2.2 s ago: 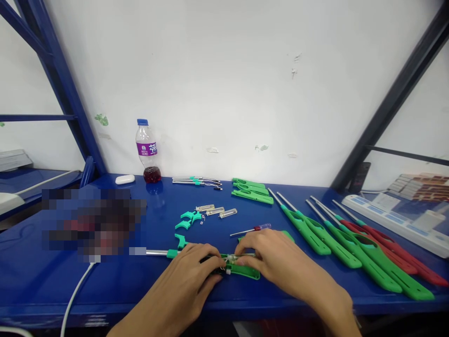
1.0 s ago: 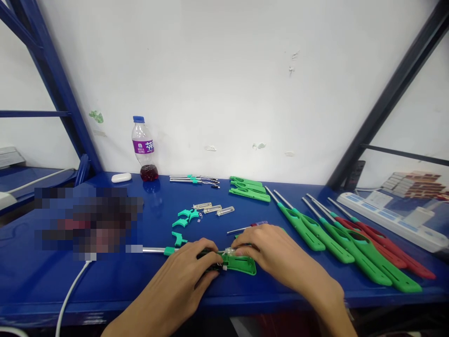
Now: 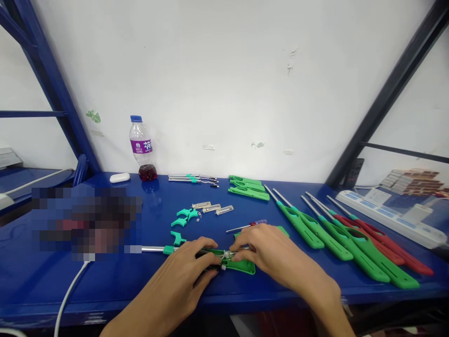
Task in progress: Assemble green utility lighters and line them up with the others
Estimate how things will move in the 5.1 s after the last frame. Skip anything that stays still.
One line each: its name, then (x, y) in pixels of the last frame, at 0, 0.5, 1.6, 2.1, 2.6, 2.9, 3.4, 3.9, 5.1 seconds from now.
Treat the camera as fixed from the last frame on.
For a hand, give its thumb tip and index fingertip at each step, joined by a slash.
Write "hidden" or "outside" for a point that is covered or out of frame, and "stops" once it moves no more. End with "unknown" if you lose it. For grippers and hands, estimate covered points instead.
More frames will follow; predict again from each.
green lighter body with metal nozzle: (223, 259) (223, 260) (217, 259) (210, 257) (208, 257) (209, 259) (212, 260) stops
teal plastic trigger: (178, 239) (178, 239) (178, 239) (178, 239) (182, 231) (200, 250) (206, 257) (208, 258) (210, 255)
left hand: (211, 268)/(226, 266) (212, 267)/(228, 259) (207, 252)/(212, 263) (172, 225)/(176, 224) (174, 225)/(178, 230) (188, 240)/(196, 251) (197, 253)/(207, 252) (202, 253)/(207, 256) (202, 247)/(209, 253)
right hand: (234, 254)/(232, 259) (234, 259)/(232, 260) (226, 263)/(228, 262) (226, 263)/(230, 265) (226, 261)/(229, 263) (225, 256)/(227, 260) (228, 249)/(228, 257) (227, 247)/(225, 257) (229, 245)/(226, 254)

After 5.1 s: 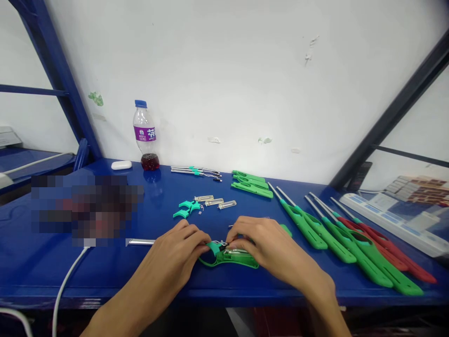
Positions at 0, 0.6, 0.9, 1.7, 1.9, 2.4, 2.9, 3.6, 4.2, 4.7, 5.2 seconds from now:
left hand: (204, 239)/(210, 246) (205, 242)/(210, 250) (193, 244)/(213, 248) (196, 242)/(214, 246) (205, 247)/(215, 251) (210, 250)/(216, 251) (208, 250)/(213, 252) (208, 249)/(214, 249) (208, 250)/(211, 253) (206, 251)/(214, 250) (177, 224)/(185, 225)
right hand: (232, 239)/(228, 248) (230, 242)/(227, 254) (228, 255)/(230, 261) (232, 253)/(229, 256) (232, 254)/(230, 258) (235, 253)/(233, 266) (233, 251)/(236, 266) (233, 251)/(239, 269) (231, 260)/(227, 268) (238, 245)/(233, 246) (267, 209)/(259, 204)

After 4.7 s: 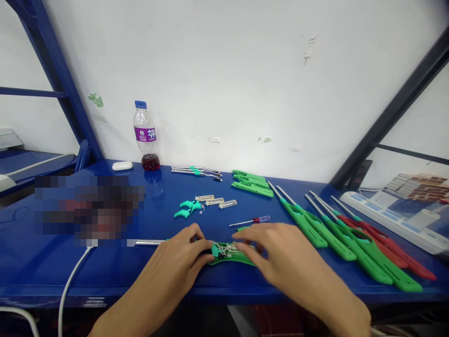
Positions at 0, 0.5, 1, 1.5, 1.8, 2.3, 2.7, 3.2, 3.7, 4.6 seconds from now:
green lighter cover shell: (249, 230) (249, 230) (249, 230) (249, 230) (249, 230) (273, 232) (269, 232) (266, 236) (279, 240) (279, 240)
left hand: (207, 250)/(215, 250) (179, 224)/(186, 225) (181, 219)/(183, 217) (187, 211)/(190, 204) (179, 213)/(184, 210) (176, 218)/(179, 216) (177, 243)/(180, 233) (189, 243)/(196, 236) (203, 241)/(210, 246) (199, 241)/(207, 251)
right hand: (238, 244)/(234, 246) (267, 208)/(259, 204) (270, 209)/(263, 210) (254, 211)/(246, 206) (267, 218)/(260, 216) (261, 232)/(258, 236) (277, 238)/(274, 227) (271, 239)/(270, 232) (226, 268)/(221, 236) (216, 264)/(210, 255)

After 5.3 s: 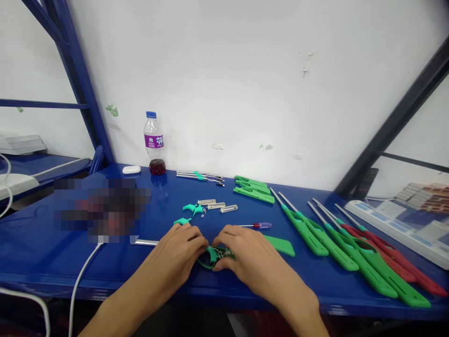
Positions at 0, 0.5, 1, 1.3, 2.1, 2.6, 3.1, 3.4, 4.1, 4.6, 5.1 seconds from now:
green lighter cover shell: (274, 243) (274, 243) (274, 243) (274, 243) (274, 243) (264, 243) (262, 239) (258, 235) (243, 233) (242, 221) (222, 237)
left hand: (201, 243)/(206, 252) (197, 244)/(207, 255) (193, 243)/(207, 253) (196, 241)/(207, 253) (192, 242)/(206, 253) (190, 244)/(208, 252) (193, 245)/(209, 254) (192, 245)/(209, 253) (197, 232)/(212, 217) (199, 236)/(207, 232) (203, 242)/(211, 248)
right hand: (215, 265)/(215, 254) (215, 265)/(215, 256) (221, 263)/(220, 258) (221, 264)/(221, 263) (226, 259)/(218, 261) (271, 249)/(270, 240) (260, 245)/(261, 233) (256, 241)/(255, 232) (246, 233)/(238, 229) (236, 230)/(237, 237) (219, 246)/(226, 249)

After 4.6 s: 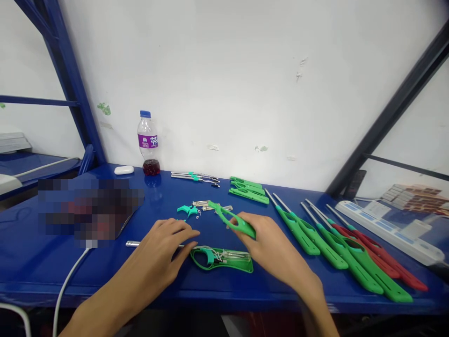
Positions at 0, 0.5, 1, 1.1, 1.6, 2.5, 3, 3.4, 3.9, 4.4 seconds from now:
green lighter cover shell: (236, 223) (217, 238) (215, 239) (215, 239) (215, 238) (215, 242) (216, 240) (229, 224) (217, 250) (215, 254)
left hand: (194, 238)/(202, 234) (197, 245)/(206, 250) (197, 245)/(208, 248) (197, 245)/(207, 248) (196, 243)/(202, 253) (197, 256)/(199, 255) (196, 258)/(198, 256) (197, 264)/(201, 255) (183, 241)/(189, 216) (182, 247)/(193, 250)
right hand: (230, 232)/(231, 238) (214, 248)/(221, 251) (212, 250)/(214, 249) (212, 250)/(214, 250) (211, 249)/(214, 251) (214, 252)/(217, 254) (214, 251)/(222, 252) (221, 230)/(222, 233) (209, 262)/(212, 249) (205, 273)/(209, 257)

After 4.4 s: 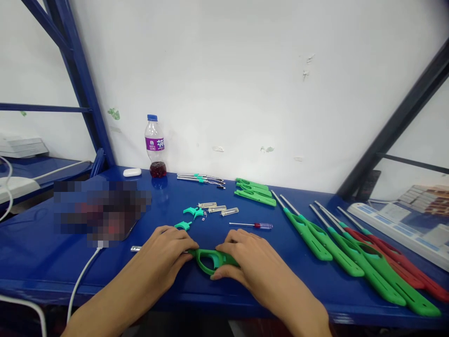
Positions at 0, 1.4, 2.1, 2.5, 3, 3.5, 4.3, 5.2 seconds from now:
green lighter body with metal nozzle: (209, 261) (210, 261) (214, 247) (224, 250) (225, 250) (224, 252) (206, 234) (225, 257)
teal plastic trigger: (216, 259) (217, 260) (225, 248) (238, 252) (237, 251) (235, 254) hidden (223, 253)
green lighter cover shell: (222, 257) (223, 258) (230, 246) (242, 249) (241, 247) (240, 251) (223, 232) (242, 256)
left hand: (189, 249)/(199, 252) (165, 250)/(173, 251) (190, 237)/(201, 237) (199, 242)/(214, 237) (199, 243)/(216, 237) (199, 245)/(218, 241) (183, 238)/(195, 220) (203, 253)/(224, 245)
right hand: (212, 277)/(215, 260) (211, 276)/(214, 252) (218, 260)/(223, 247) (225, 267)/(234, 253) (225, 260)/(237, 255) (221, 267)/(234, 257) (229, 246)/(222, 229) (247, 275)/(233, 248)

